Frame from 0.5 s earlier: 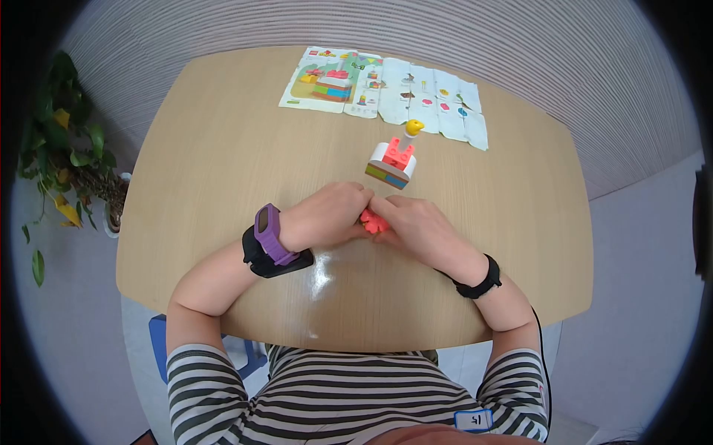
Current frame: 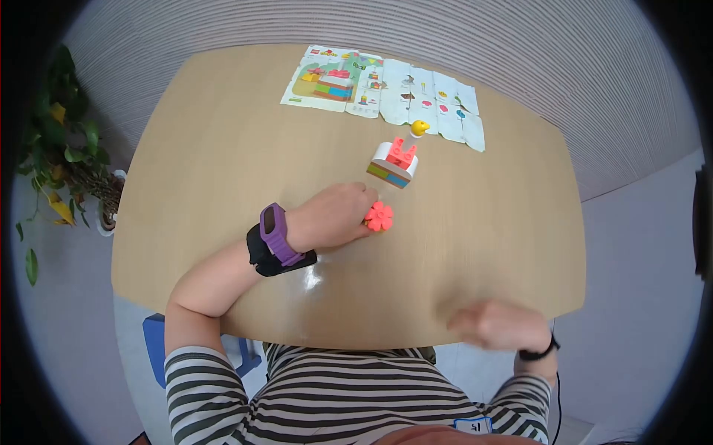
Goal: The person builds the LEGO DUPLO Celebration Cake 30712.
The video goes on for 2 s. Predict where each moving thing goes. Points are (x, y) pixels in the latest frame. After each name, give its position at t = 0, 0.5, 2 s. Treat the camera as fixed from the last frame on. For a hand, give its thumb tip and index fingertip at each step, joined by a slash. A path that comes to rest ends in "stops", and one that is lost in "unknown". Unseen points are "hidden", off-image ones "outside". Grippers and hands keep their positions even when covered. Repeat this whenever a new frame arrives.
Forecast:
DUPLO piece topped with a coral flower: (379, 217) (380, 217) (368, 206)
left hand: (368, 228)/(365, 208) (367, 231)/(363, 209) (357, 213)/(357, 193)
right hand: (461, 341)/(454, 331) (425, 369)/(430, 361) (445, 390)/(456, 379)

